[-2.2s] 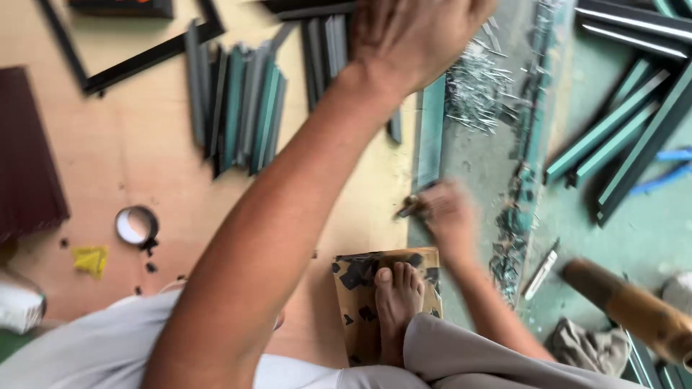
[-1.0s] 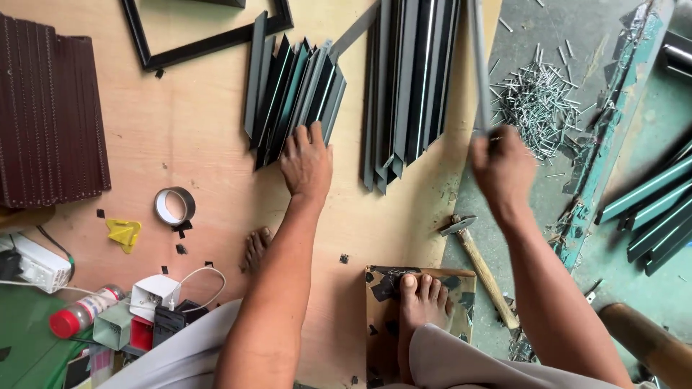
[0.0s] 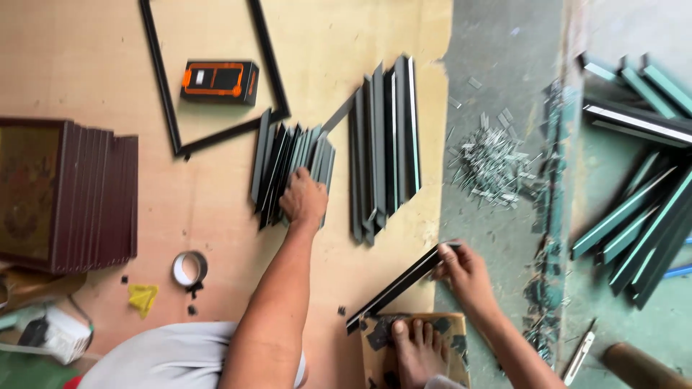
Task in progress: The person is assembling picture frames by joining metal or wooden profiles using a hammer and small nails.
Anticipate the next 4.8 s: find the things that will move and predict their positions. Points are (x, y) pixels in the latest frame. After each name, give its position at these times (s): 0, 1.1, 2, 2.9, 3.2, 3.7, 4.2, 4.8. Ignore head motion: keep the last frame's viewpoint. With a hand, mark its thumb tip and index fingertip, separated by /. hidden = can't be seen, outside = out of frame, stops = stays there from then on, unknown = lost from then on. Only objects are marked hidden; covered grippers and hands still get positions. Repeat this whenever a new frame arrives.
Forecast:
long black frame profile: (400, 285) (415, 306) (418, 357) (417, 332) (416, 334) (418, 329) stops
short black frame profile: (296, 173) (379, 199) (375, 262) (368, 269) stops
left hand: (319, 183)/(304, 174) (413, 206)/(416, 191) (413, 274)/(411, 268) (424, 287)/(424, 277) (431, 307)/(405, 280) (441, 283)/(407, 281) stops
right hand: (444, 246)/(437, 254) (416, 276)/(419, 277) (429, 299)/(435, 292) (435, 272)/(434, 277) (435, 271)/(436, 276) (448, 254)/(444, 255) (501, 202)/(503, 201) (460, 237)/(448, 235)

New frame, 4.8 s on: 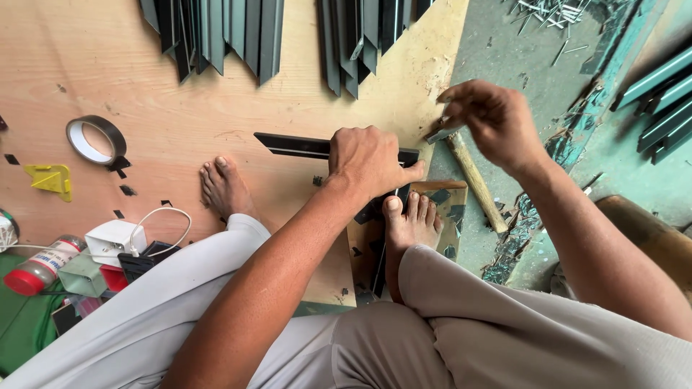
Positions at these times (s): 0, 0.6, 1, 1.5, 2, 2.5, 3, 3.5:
small steel nail: (441, 103) (410, 147) (409, 147) (411, 112) (427, 110) (445, 107) (411, 142) (411, 148)
right hand: (463, 102)/(446, 98) (410, 140)/(413, 141) (413, 144)/(415, 142) (465, 143)/(471, 135) (440, 114)/(438, 108) (453, 109)/(449, 101) (422, 136)/(419, 136) (413, 142)/(416, 143)

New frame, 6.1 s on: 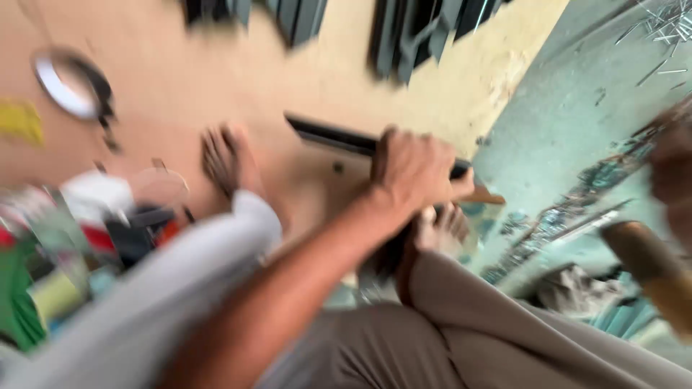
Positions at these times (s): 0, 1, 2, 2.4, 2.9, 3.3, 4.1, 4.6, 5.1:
hammer with wooden handle: hidden (542, 138) (512, 180) stops
long black frame profile: (402, 238) (390, 241) outside outside outside hidden hidden hidden hidden
short black frame profile: (370, 145) (357, 143) outside outside outside hidden hidden hidden hidden
long black frame profile: hidden hidden outside (659, 64) (562, 73) (482, 81) (415, 171) (417, 214) (408, 222)
short black frame profile: hidden hidden hidden hidden hidden hidden outside outside (390, 112)
left hand: (467, 176)/(429, 178) (449, 153)/(432, 159) unknown
right hand: (601, 199)/(590, 163) (546, 176)/(553, 152) (655, 146)/(623, 142) outside outside (549, 120)/(539, 103) (483, 126)/(466, 120) (441, 164)/(435, 148) (425, 181)/(433, 177)

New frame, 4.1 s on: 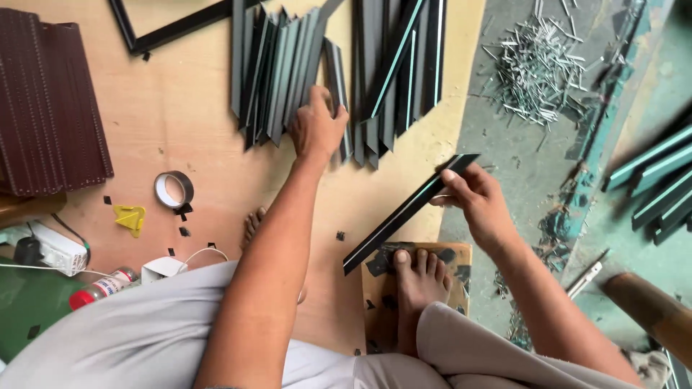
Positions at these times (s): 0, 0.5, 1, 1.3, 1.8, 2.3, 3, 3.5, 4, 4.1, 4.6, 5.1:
long black frame profile: (409, 213) (418, 250) (414, 263) (415, 260) (416, 250) (419, 253) (418, 254) (416, 253) (415, 255) (415, 255) (410, 254) (409, 250)
short black frame profile: (336, 97) (350, 102) (386, 177) (375, 179) (375, 178) (375, 179) stops
small steel nail: hidden hidden hidden hidden hidden hidden hidden hidden hidden (526, 138) (455, 167) (446, 187)
left hand: (343, 108)/(325, 95) (358, 133)/(366, 131) (416, 189)/(428, 181) (429, 195)/(423, 193) (439, 205)/(435, 190) (440, 207)/(434, 196) (454, 212)/(412, 197) (454, 204)/(410, 198) (453, 204)/(412, 197) (453, 204)/(413, 197) (451, 204)/(414, 198) (460, 209)/(415, 199)
right hand: (449, 173)/(439, 173) (427, 206)/(424, 199) (421, 225)/(430, 224) (424, 228)/(432, 223) (449, 203)/(444, 199) (454, 193)/(450, 194) (453, 191)/(450, 195) (550, 124)/(565, 127) (553, 134)/(550, 131) (532, 137)/(530, 130) (463, 166)/(458, 165) (444, 180)/(446, 181)

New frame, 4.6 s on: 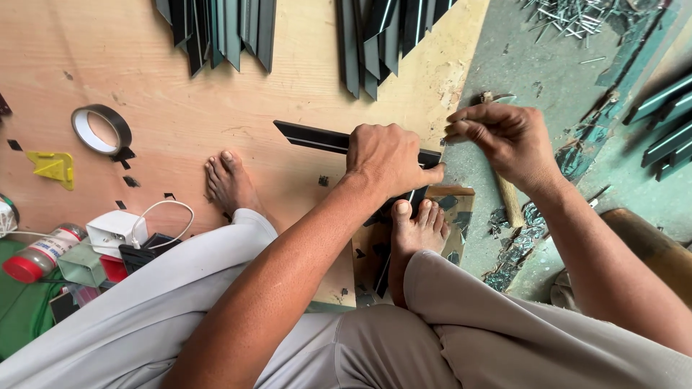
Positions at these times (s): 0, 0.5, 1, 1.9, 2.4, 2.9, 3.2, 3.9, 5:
small steel nail: (449, 125) (436, 149) (429, 136) (417, 113) (417, 113) (431, 114) (440, 115) (434, 157) (409, 107)
left hand: (442, 172)/(399, 163) (453, 178)/(399, 164) (446, 177)/(401, 167) (438, 172)/(397, 178) (439, 172)/(402, 174) (438, 174)/(395, 173) (445, 176)/(404, 169) (458, 187)/(404, 172) (443, 176)/(402, 174)
right hand: (461, 126)/(453, 124) (435, 143)/(437, 143) (463, 129)/(457, 103) (513, 141)/(507, 122) (449, 125)/(441, 107) (424, 127)/(421, 114) (445, 131)/(439, 105) (436, 149)/(438, 151) (424, 115)/(423, 101)

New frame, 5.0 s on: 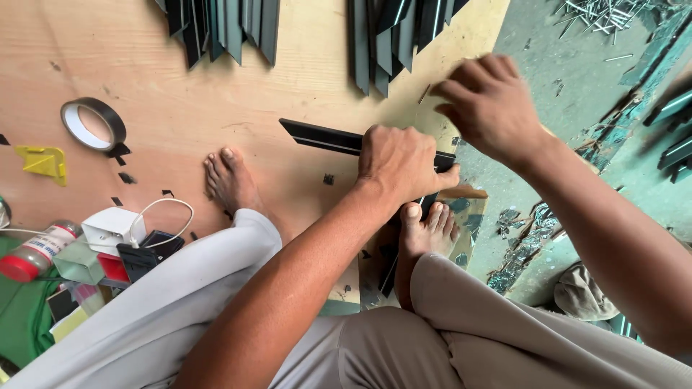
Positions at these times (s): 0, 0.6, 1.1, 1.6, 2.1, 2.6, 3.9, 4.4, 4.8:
small steel nail: (424, 94) (463, 95) (452, 140) (444, 153) (446, 157) hidden (449, 152) (448, 155) (444, 159)
left hand: (458, 170)/(414, 166) (460, 173)/(413, 166) (459, 175)/(415, 166) (470, 185)/(414, 167) (466, 186)/(413, 164) (457, 173)/(413, 166) (465, 180)/(415, 169) (475, 189)/(416, 166) (461, 178)/(418, 164)
right hand: (440, 104)/(439, 88) (470, 107)/(467, 78) (464, 136)/(455, 134) (446, 145)/(448, 145) (448, 154)/(434, 108) (471, 156)/(464, 114) (450, 144)/(455, 147) (452, 144)/(454, 145) (450, 165)/(440, 110)

